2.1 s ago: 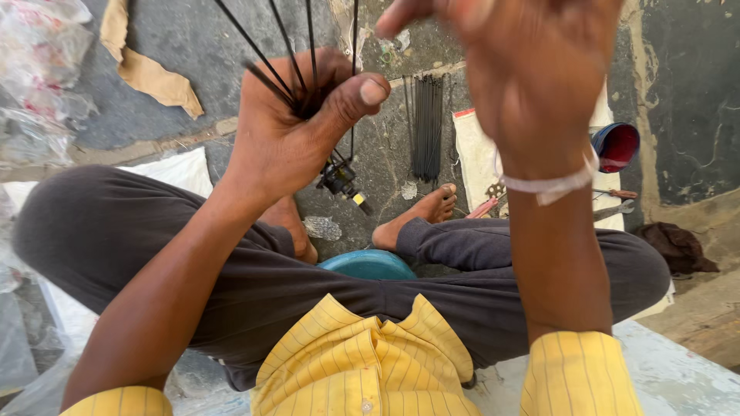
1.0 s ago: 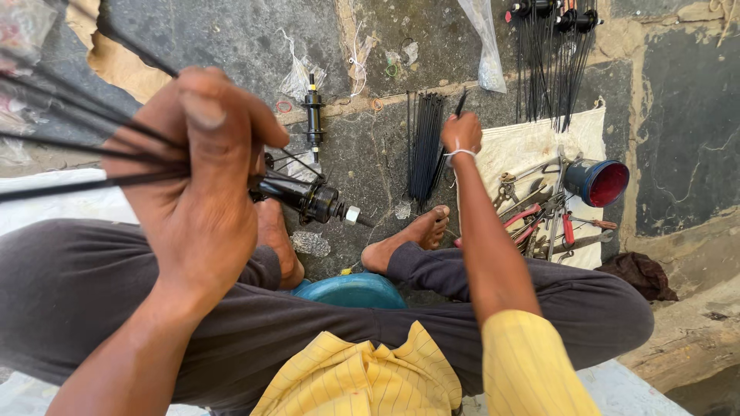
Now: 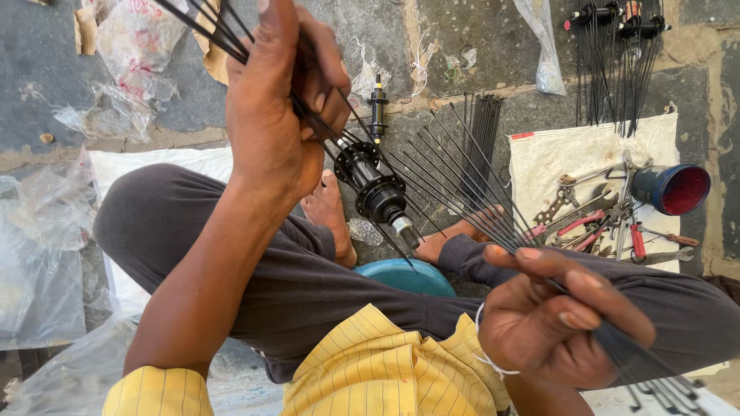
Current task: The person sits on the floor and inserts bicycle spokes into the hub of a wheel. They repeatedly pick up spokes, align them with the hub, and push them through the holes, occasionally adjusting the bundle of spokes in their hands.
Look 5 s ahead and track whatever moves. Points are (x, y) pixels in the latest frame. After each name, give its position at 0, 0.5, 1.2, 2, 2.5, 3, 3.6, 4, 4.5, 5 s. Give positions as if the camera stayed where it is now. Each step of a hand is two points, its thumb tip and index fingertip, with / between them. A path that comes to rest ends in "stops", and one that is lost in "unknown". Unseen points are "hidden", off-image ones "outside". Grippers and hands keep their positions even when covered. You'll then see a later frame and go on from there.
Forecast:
black bicycle hub with spokes: (370, 183) (367, 184) (368, 197) (375, 199) (357, 196) (358, 193) (355, 158) (357, 149) (361, 143) (361, 140)
bunch of black spokes: (546, 272) (529, 297) (444, 263) (489, 283) (594, 288) (557, 287) (598, 237) (596, 233) (584, 210) (731, 141)
left hand: (263, 9)/(328, 86) (266, 17)/(338, 104) (247, 14)/(323, 110) outside/(288, 107) outside/(254, 84) outside/(251, 81) outside/(237, 29) outside/(234, 33) outside/(236, 29) outside/(237, 24)
right hand: (588, 300)/(590, 271) (615, 339)/(574, 309) (437, 244)/(446, 226) (477, 264)/(484, 238) (597, 279)/(577, 246) (547, 281)/(546, 242) (579, 220)/(572, 180) (584, 216)/(575, 180) (564, 199)/(545, 169) (674, 168)/(663, 125)

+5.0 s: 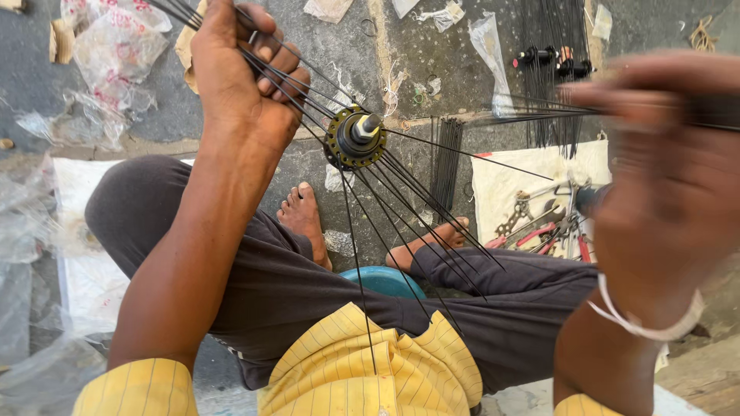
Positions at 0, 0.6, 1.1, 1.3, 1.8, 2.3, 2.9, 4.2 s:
black bicycle hub with spokes: (355, 138) (362, 137) (370, 135) (370, 134) (369, 134) (365, 131) (363, 117) (362, 103)
bunch of black spokes: (630, 110) (628, 218) (556, 200) (530, 185) (507, 159) (457, 121) (576, 182) (462, 198)
left hand: outside/(256, 30) (226, 10)/(248, 42) (237, 18)/(250, 49) (233, 19)/(252, 51) (232, 22)/(250, 51) (234, 23)/(253, 53) (200, 17)/(238, 59) (203, 23)/(243, 59)
right hand: (599, 131)/(589, 103) (639, 237)/(648, 214) (602, 209)/(628, 192) (554, 178)/(583, 165) (513, 139)/(547, 127) (448, 129)/(466, 132) (624, 201)/(627, 186) (505, 194)/(528, 159)

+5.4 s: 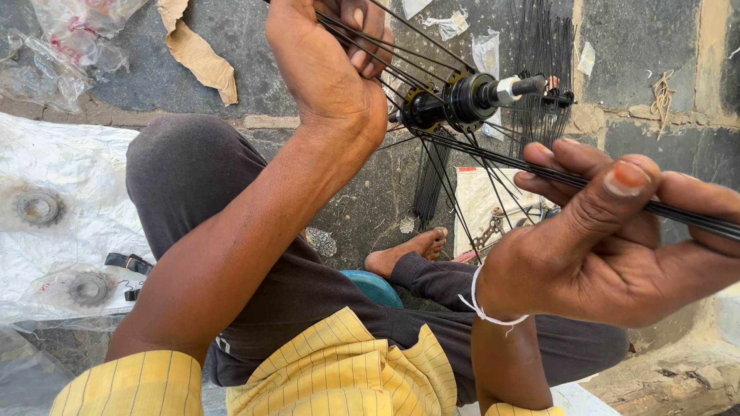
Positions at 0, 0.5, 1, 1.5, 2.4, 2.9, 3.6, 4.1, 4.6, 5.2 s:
black bicycle hub with spokes: (449, 104) (448, 112) (447, 115) (421, 113) (399, 105) (412, 142) (410, 147) (421, 144) (394, 80) (396, 87)
bunch of black spokes: (601, 191) (648, 232) (594, 190) (604, 73) (586, 107) (586, 164) hidden hidden hidden hidden
left hand: outside/(338, 19) outside/(349, 25) outside/(347, 21) outside/(337, 13) outside/(376, 23) outside/(401, 53) outside/(400, 55) outside/(406, 51) (325, 5)/(351, 57) (318, 2)/(348, 68)
right hand: (630, 174)/(651, 167) (674, 227)/(665, 193) (629, 188)/(625, 148) (590, 68)/(588, 62) (618, 115)/(619, 110) (632, 161)/(635, 156) (475, 162)/(503, 132) (485, 179)/(485, 151) (422, 163)/(432, 169) (428, 167)/(437, 166)

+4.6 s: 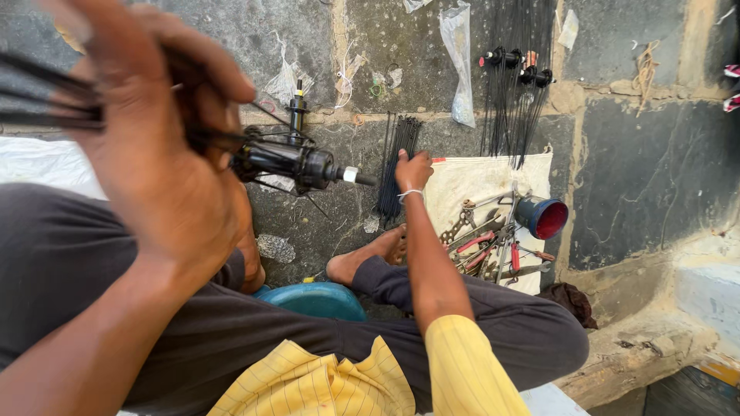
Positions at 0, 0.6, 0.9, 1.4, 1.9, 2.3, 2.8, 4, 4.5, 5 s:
black bicycle hub with spokes: (283, 159) (296, 158) (281, 189) (351, 209) (365, 221) (365, 225) (364, 229) (359, 211) (364, 201) (328, 175)
bunch of black spokes: hidden hidden (418, 143) (529, 338) (517, 332) (581, 360) (548, 367) (635, 319) (571, 308) hidden
left hand: (115, 92)/(222, 124) (106, 85)/(230, 129) (86, 71)/(209, 123) outside/(290, 88) outside/(293, 106) outside/(275, 94) outside/(266, 101) outside/(259, 77) outside/(235, 72) outside/(183, 78)
right hand: (404, 147)/(415, 153) (410, 151)/(421, 148) (414, 130)/(421, 138) (562, 351)/(562, 316) (512, 337)/(518, 306) (607, 371)/(585, 319) (513, 339)/(506, 303) (629, 312)/(587, 270) (536, 280)/(526, 251) (461, 100)/(465, 105)

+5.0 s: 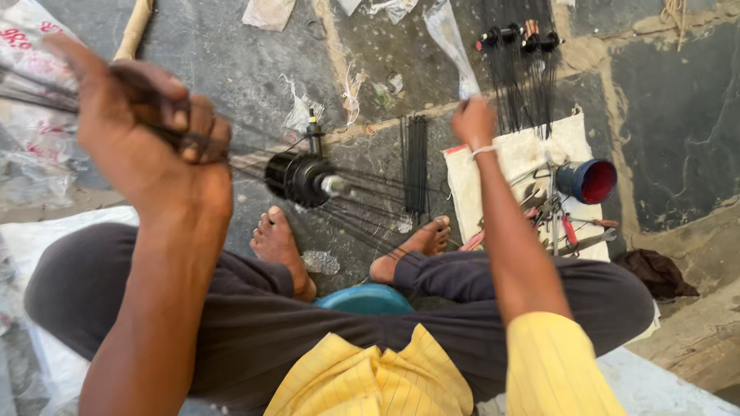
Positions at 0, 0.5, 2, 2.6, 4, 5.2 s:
black bicycle hub with spokes: (301, 179) (283, 164) (321, 195) (330, 194) (328, 192) (296, 224)
bunch of black spokes: hidden hidden (448, 250) (489, 235) (439, 259) (454, 259)
left hand: (56, 63)/(168, 124) (66, 127)/(158, 161) (146, 179)/(213, 166) (156, 172)/(219, 163) (163, 176)/(216, 162) (146, 174)/(228, 173)
right hand: (460, 97)/(466, 102) (432, 156)/(442, 151) (435, 231)/(456, 218) (518, 244)/(532, 205) (453, 257)/(490, 236) (517, 259)/(455, 241)

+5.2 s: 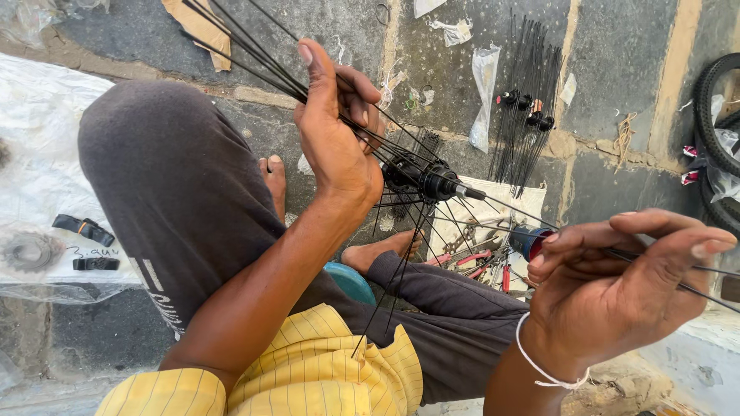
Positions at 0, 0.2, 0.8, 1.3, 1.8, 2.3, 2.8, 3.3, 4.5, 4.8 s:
black bicycle hub with spokes: (421, 178) (420, 176) (418, 178) (419, 179) (425, 181) (424, 180) (425, 183) (501, 226) (477, 170) (488, 183)
bunch of black spokes: (613, 251) (618, 245) (620, 232) (621, 219) (600, 210) (596, 205) hidden hidden hidden hidden
left hand: (298, 59)/(365, 101) (295, 63)/(363, 102) (300, 68)/(367, 102) (299, 67)/(365, 103) (301, 69)/(367, 103) (298, 67)/(364, 103) (305, 37)/(367, 93) outside/(600, 149) (594, 178)/(600, 154) (586, 178)/(589, 156)
right hand: (710, 260)/(606, 238) (705, 247)/(608, 233) (701, 228)/(615, 221) (696, 213)/(614, 211) (668, 194)/(590, 194) (623, 175)/(573, 176) (677, 244)/(693, 211) (520, 144)/(489, 129) (472, 166)/(458, 140) (502, 152)/(494, 141)

